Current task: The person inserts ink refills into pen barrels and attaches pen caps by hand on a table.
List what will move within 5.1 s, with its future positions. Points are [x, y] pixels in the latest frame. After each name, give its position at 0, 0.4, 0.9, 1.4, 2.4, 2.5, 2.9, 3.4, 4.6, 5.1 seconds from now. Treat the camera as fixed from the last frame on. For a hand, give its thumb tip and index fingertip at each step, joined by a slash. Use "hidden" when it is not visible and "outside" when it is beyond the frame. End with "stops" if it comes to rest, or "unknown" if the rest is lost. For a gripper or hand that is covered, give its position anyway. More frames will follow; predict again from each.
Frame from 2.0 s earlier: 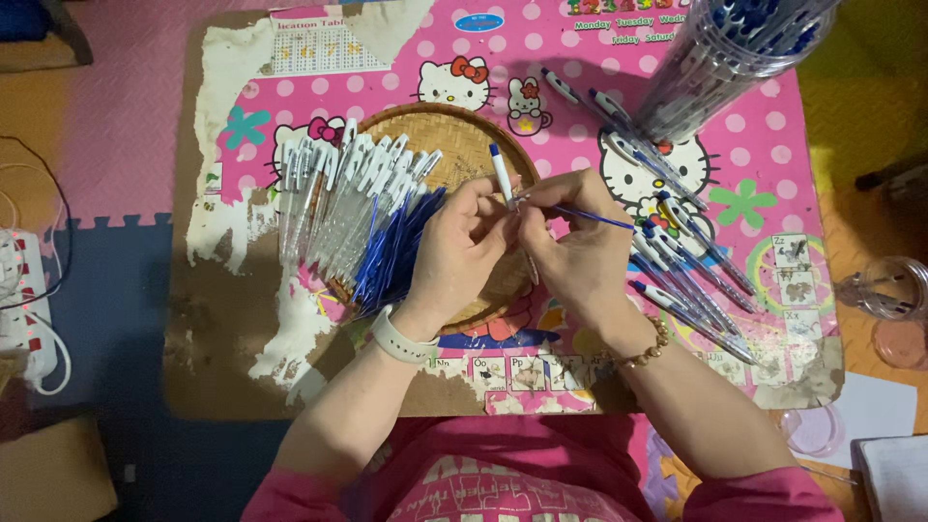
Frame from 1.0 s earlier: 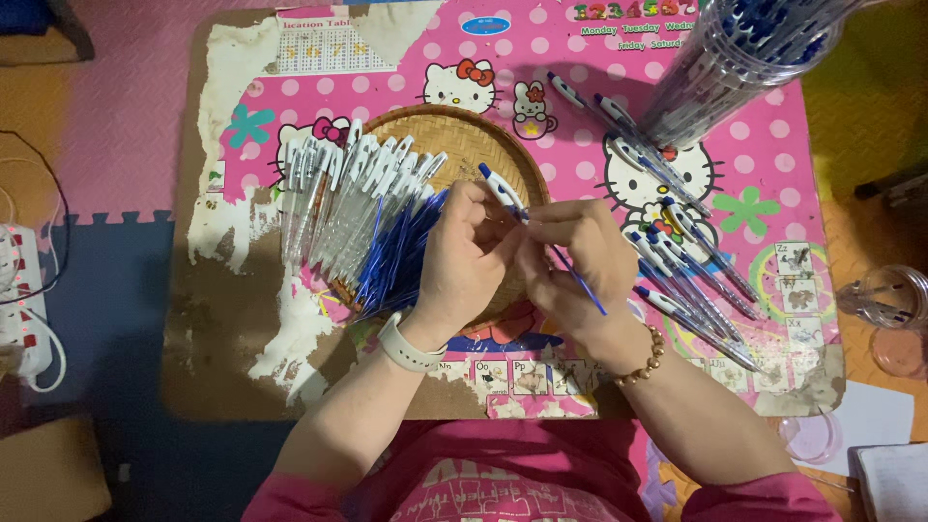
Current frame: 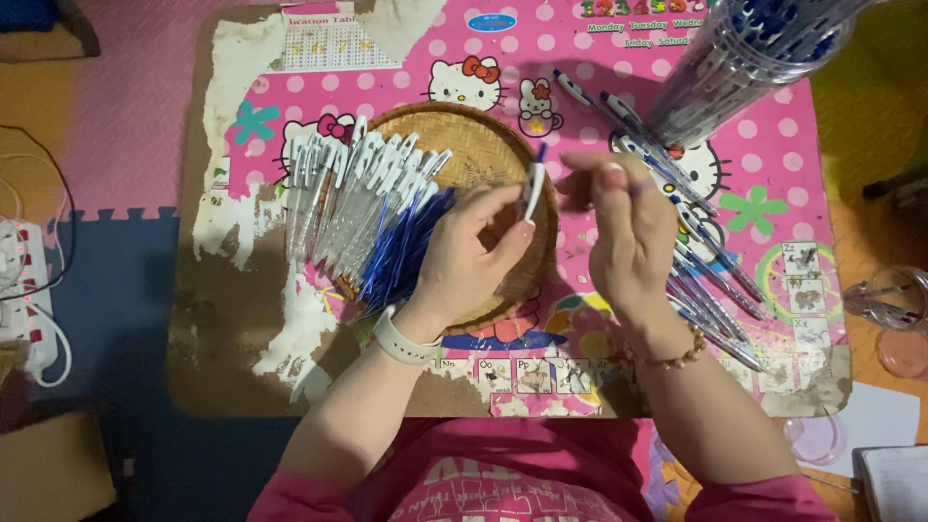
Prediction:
clear pen barrel with white clip: [528, 215] [541, 232] [522, 211] [521, 215] [318, 206] [319, 200] hidden hidden hidden hidden
clear pen barrel with white clip: [661, 173] [661, 173] [661, 173] [661, 173] [661, 173] [661, 173] [661, 173] [661, 173] [661, 173] [617, 185]
thin blue ink refill: [626, 188] [637, 150] [604, 158] [556, 181] [574, 168] [573, 168] [573, 167] [619, 139] [511, 224] [539, 209]
thin blue ink refill: hidden hidden hidden hidden [508, 209] [510, 209] [511, 208] [551, 176] [481, 239] [366, 227]
blue pen plunger: [542, 151] [581, 173] [572, 208] [543, 232] hidden hidden hidden hidden hidden hidden
left hand: [532, 220]/[528, 190] [540, 237]/[552, 196] [517, 218]/[535, 190] [565, 213]/[505, 247] [320, 206]/[322, 175] [316, 199]/[322, 173] [396, 198]/[398, 181] [470, 202]/[464, 197] [501, 263]/[493, 256] [369, 230]/[363, 238]
right hand: [606, 170]/[565, 162] [602, 153]/[588, 166] [570, 164]/[560, 176] [546, 181]/[531, 193] [547, 174]/[542, 174] [549, 174]/[543, 175] [549, 174]/[542, 174] [596, 149]/[588, 146] [502, 232]/[475, 179] [638, 159]/[662, 152]

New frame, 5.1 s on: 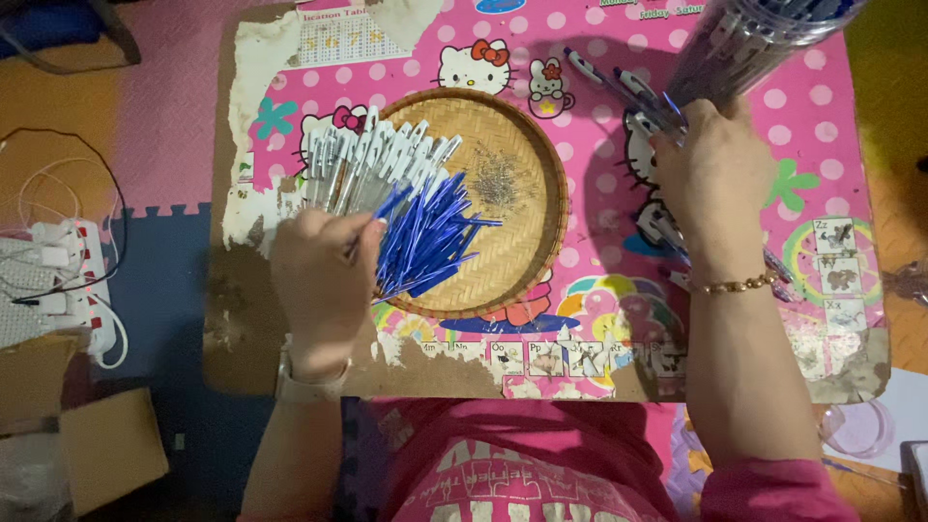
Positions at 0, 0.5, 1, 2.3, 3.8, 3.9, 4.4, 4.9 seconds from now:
clear pen barrel with white clip: [635, 167] [587, 180] [540, 192] [525, 196] [514, 205] [513, 207] stops
thin blue ink refill: [547, 192] [575, 177] [601, 162] [588, 235] [638, 185] [621, 162] [642, 129] [600, 137]
thin blue ink refill: [380, 215] [418, 226] hidden hidden hidden hidden hidden hidden
blue pen plunger: hidden hidden [540, 125] [489, 137] [515, 131] [530, 137] [584, 156] [576, 186]
left hand: [382, 217]/[378, 226] [401, 208]/[399, 196] [536, 199]/[535, 144] [522, 201]/[495, 148] [515, 205]/[508, 156] [519, 202]/[516, 155] [520, 216]/[541, 184] [519, 202]/[532, 192]
right hand: [658, 138]/[684, 129] [669, 128]/[678, 135] [537, 180]/[551, 155] [527, 206]/[528, 198] [604, 157]/[554, 159] [589, 153]/[557, 142] [618, 123]/[595, 134] [584, 142]/[557, 163]

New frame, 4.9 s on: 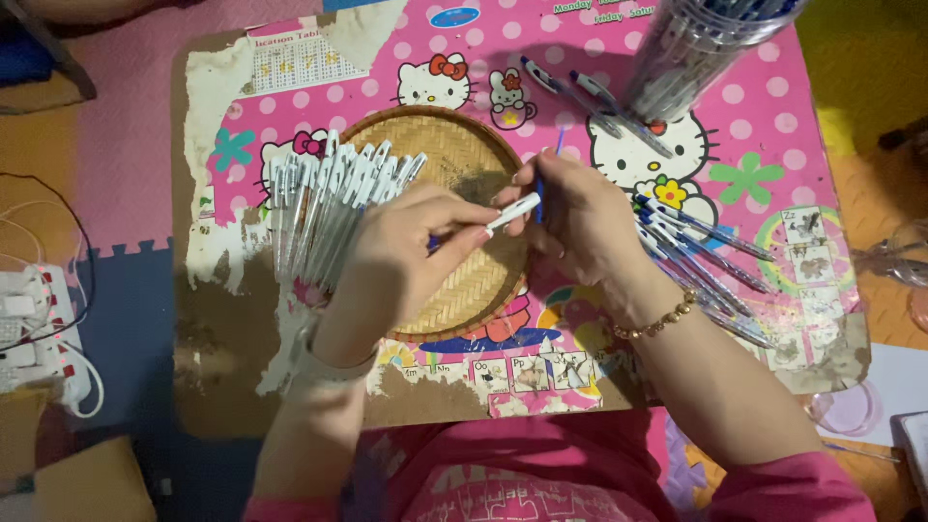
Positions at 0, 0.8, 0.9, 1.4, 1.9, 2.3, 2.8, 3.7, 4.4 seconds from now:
clear pen barrel with white clip: [486, 229] [414, 208] [394, 216] [343, 219] [333, 221] hidden hidden hidden hidden
thin blue ink refill: [558, 149] [560, 153] [560, 149] [578, 132] [589, 125] [575, 143] [532, 244] [609, 148] [608, 151]
thin blue ink refill: hidden [497, 193] [491, 194] [499, 184] [526, 168] [491, 203] [472, 253] [357, 260] hidden
blue pen plunger: [539, 200] hidden hidden hidden hidden [424, 258] hidden hidden hidden
left hand: [481, 224]/[493, 211] [433, 213]/[424, 202] [396, 217]/[401, 219] [350, 212]/[351, 208] [349, 241]/[356, 221] [443, 236]/[448, 216] [465, 253]/[477, 238] [351, 265]/[344, 255] [315, 231]/[329, 241]
right hand: [543, 155]/[518, 178] [522, 163]/[530, 167] [524, 160]/[531, 168] [543, 147]/[551, 150] [567, 138]/[564, 128] [527, 164]/[531, 149] [511, 253]/[467, 199] [578, 134]/[562, 135] [579, 134]/[560, 136]

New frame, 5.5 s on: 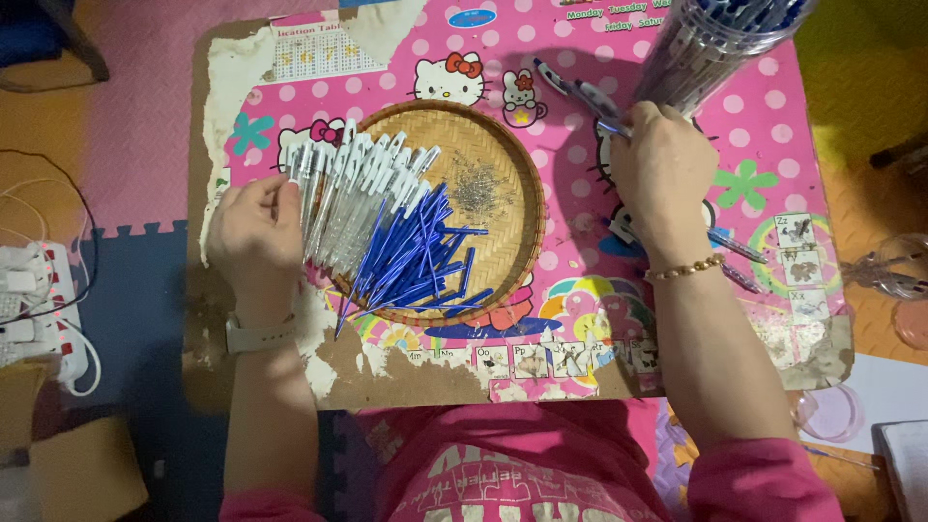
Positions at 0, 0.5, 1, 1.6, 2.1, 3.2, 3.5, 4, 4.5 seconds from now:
clear pen barrel with white clip: [577, 97] [572, 105] [536, 110] [484, 180] [500, 191] [498, 199] [494, 197] [516, 203] [525, 217]
thin blue ink refill: hidden hidden [603, 142] [603, 193] [587, 160] [581, 171] [578, 182] [608, 158] [649, 125]
blue pen plunger: hidden hidden hidden [457, 119] [484, 126] [479, 140] [467, 147] [531, 133] [587, 150]
left hand: [289, 183]/[282, 184] [499, 185]/[514, 175] [495, 191]/[500, 175] [502, 202]/[497, 184] [516, 209]/[502, 199] [525, 218]/[509, 212] [524, 213]/[509, 209] [529, 221]/[519, 206] [516, 232]/[529, 201]
right hand: [621, 146]/[635, 133] [624, 143]/[636, 134] [581, 157]/[590, 146] [662, 135]/[545, 179] [536, 172]/[547, 157] [528, 177]/[549, 170] [528, 181]/[548, 179] [602, 123]/[568, 127] [630, 110]/[596, 118]

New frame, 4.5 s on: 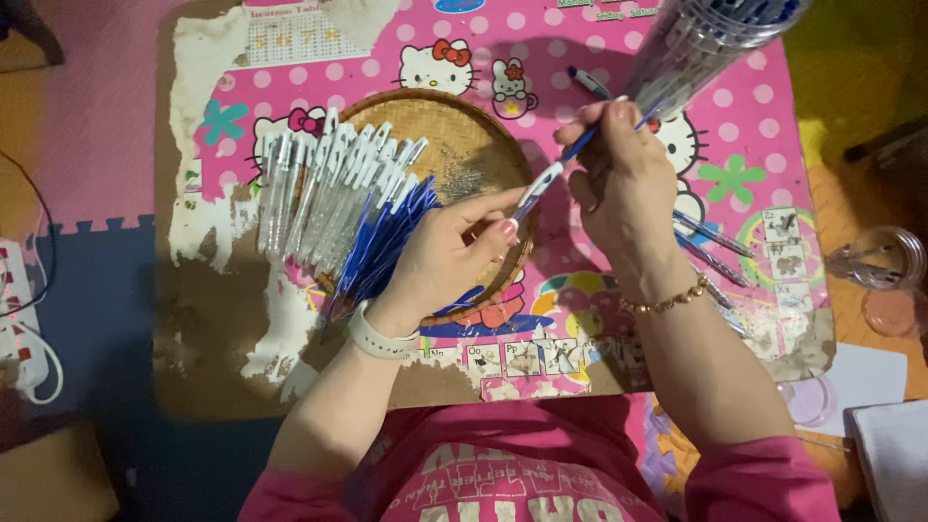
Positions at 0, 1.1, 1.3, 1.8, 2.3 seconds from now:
clear pen barrel with white clip: [519, 215] [371, 203] [295, 184] [272, 184] hidden
thin blue ink refill: [642, 119] [565, 136] [571, 130] [564, 139] [563, 145]
thin blue ink refill: hidden [495, 179] [500, 174] [535, 162] [519, 170]
left hand: [507, 229]/[520, 196] [372, 207]/[377, 189] [272, 182]/[286, 159] [266, 190]/[268, 168] [334, 187]/[331, 170]
right hand: [623, 103]/[588, 111] [529, 147]/[533, 160] [535, 141]/[526, 140] [559, 140]/[553, 121] [547, 149]/[542, 130]

